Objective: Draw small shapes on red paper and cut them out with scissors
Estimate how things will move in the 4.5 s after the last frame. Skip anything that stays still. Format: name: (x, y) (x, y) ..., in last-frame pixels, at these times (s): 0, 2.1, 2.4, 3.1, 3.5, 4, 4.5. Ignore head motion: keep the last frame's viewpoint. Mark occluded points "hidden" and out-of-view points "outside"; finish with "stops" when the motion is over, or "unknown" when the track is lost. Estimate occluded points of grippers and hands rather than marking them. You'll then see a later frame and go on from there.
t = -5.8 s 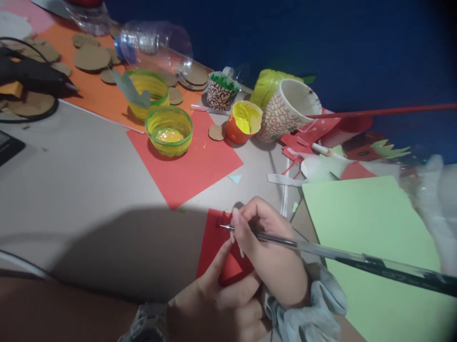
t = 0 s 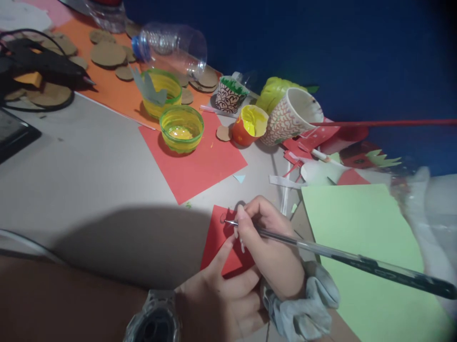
black pen with clear barrel: (325, 251) (323, 251) (322, 248) (325, 251) (323, 249) (323, 250) (315, 248)

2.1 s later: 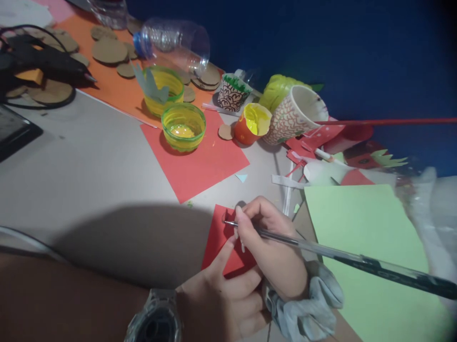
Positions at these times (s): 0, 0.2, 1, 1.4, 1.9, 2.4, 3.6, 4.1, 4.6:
black pen with clear barrel: (327, 252) (326, 249) (330, 252) (327, 250) (328, 251) (319, 248) (319, 246) (318, 240) (318, 244)

